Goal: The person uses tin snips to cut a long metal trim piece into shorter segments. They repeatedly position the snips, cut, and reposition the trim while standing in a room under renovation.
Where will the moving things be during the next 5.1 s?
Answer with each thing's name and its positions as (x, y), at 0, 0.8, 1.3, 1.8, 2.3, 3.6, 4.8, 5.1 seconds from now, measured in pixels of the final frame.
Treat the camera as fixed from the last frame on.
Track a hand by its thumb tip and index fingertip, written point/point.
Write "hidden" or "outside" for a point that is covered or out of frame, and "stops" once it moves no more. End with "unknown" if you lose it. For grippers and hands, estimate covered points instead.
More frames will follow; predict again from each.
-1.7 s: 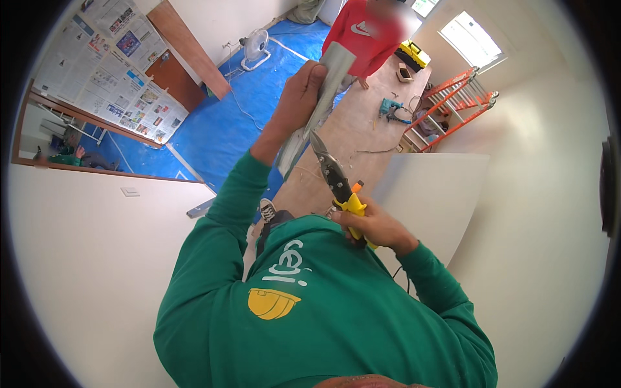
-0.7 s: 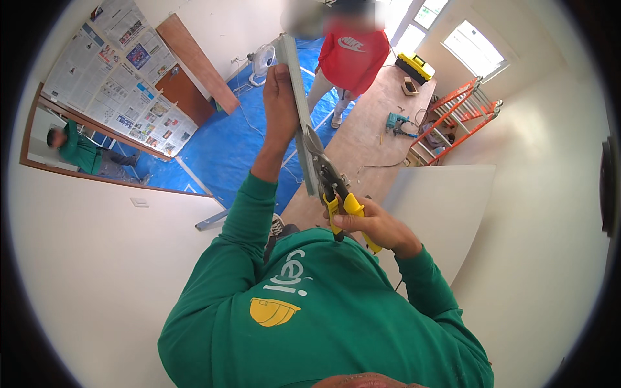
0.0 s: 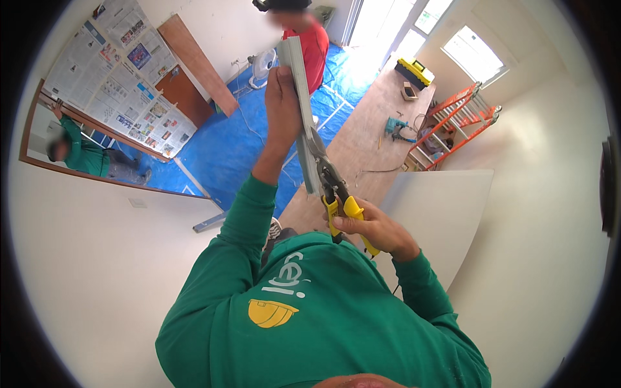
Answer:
yellow-handled tin snips: (334, 189) (331, 201) (329, 200) (321, 205) (321, 194) (285, 186) (288, 211) (300, 200)
gray metal trim piece: (304, 114) (310, 140) (298, 133) (287, 124) (290, 125) (226, 111) (207, 121) (231, 128)
left hand: (283, 65)/(296, 82) (300, 93)/(309, 106) (293, 86)/(299, 101) (267, 76)/(280, 90) (272, 76)/(283, 92) (187, 114)/(200, 107) (163, 103)/(195, 113) (188, 86)/(216, 103)
right hand: (332, 221)/(327, 211) (321, 220)/(321, 217) (319, 225)/(321, 222) (318, 236)/(320, 228) (315, 224)/(314, 216) (278, 220)/(279, 210) (286, 248)/(289, 238) (310, 237)/(300, 217)

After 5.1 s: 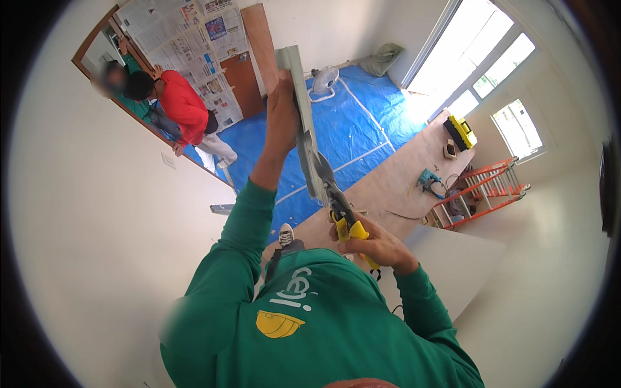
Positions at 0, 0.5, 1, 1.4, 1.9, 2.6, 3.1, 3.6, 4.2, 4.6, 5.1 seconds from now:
gray metal trim piece: (304, 124) (319, 132) (332, 147) (321, 149) (318, 141) (327, 148) (325, 146) (331, 153) (318, 144) (329, 145) (329, 155)
left hand: (281, 71)/(298, 97) (303, 83)/(320, 110) (325, 96)/(336, 124) (326, 105)/(328, 129) (308, 89)/(318, 115) (317, 100)/(328, 126) (316, 103)/(324, 128) (330, 103)/(336, 130) (310, 95)/(320, 123) (319, 96)/(333, 125) (327, 105)/(339, 133)
right hand: (340, 246)/(334, 226) (342, 235)/(332, 221) (329, 234)/(330, 229) (338, 244)/(339, 240) (343, 240)/(334, 226) (340, 226)/(334, 223) (335, 230)/(325, 227) (322, 230)/(326, 229) (335, 243)/(328, 233) (339, 225)/(333, 223) (324, 227)/(330, 227)

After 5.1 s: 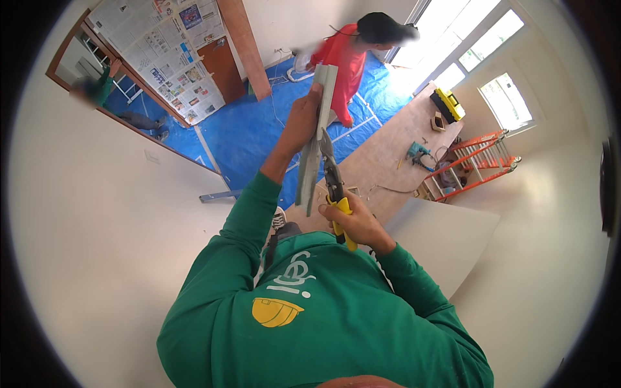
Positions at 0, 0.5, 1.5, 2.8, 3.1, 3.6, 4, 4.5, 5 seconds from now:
yellow-handled tin snips: (335, 188) (357, 195) (317, 168) (316, 169) (315, 169) (315, 172) (324, 191) (358, 150) (354, 170)
gray metal trim piece: (318, 136) (275, 110) (292, 96) (292, 98) (292, 99) (292, 96) (281, 100) (310, 129) (310, 195)
left hand: (313, 84)/(327, 113) (247, 81)/(266, 81) (263, 91)/(282, 88) (262, 91)/(279, 87) (262, 92)/(277, 89) (263, 91)/(279, 88) (246, 89)/(257, 81) (276, 112)/(295, 102) (311, 166)/(332, 183)
right hand: (319, 212)/(325, 210) (350, 221)/(347, 211) (305, 202)/(303, 192) (305, 204)/(302, 193) (304, 204)/(298, 191) (303, 209)/(296, 205) (325, 224)/(307, 216) (348, 168)/(359, 146) (373, 187)/(362, 157)

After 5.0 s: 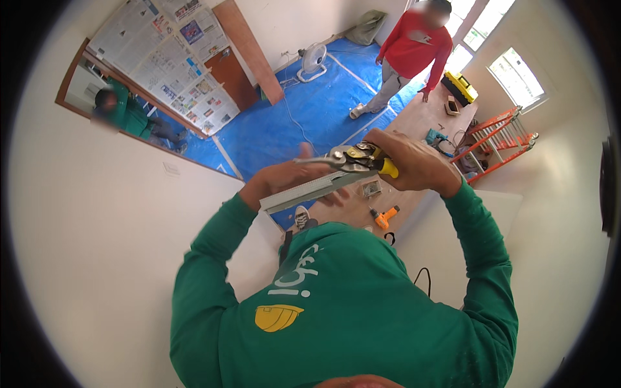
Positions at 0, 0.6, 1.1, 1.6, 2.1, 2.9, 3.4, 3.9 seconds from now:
yellow-handled tin snips: (361, 158) (377, 146) (408, 157) (391, 169) (395, 207) (360, 184) (356, 172) (356, 172)
gray metal trim piece: (320, 187) (335, 173) (352, 161) (325, 129) (333, 141) (325, 128) (329, 129) (331, 128)
left hand: (318, 158)/(344, 175) (350, 159)/(357, 168) (292, 117)/(346, 139) (289, 81)/(312, 91) (312, 83)/(329, 100) (299, 77)/(317, 89) (307, 78)/(325, 87) (310, 75)/(327, 90)
right hand: (382, 174)/(367, 145) (399, 157)/(402, 106) (401, 175)/(410, 166) (378, 193)/(385, 170) (392, 243)/(377, 207) (364, 217)/(362, 209) (362, 214)/(354, 200) (359, 207)/(351, 198)

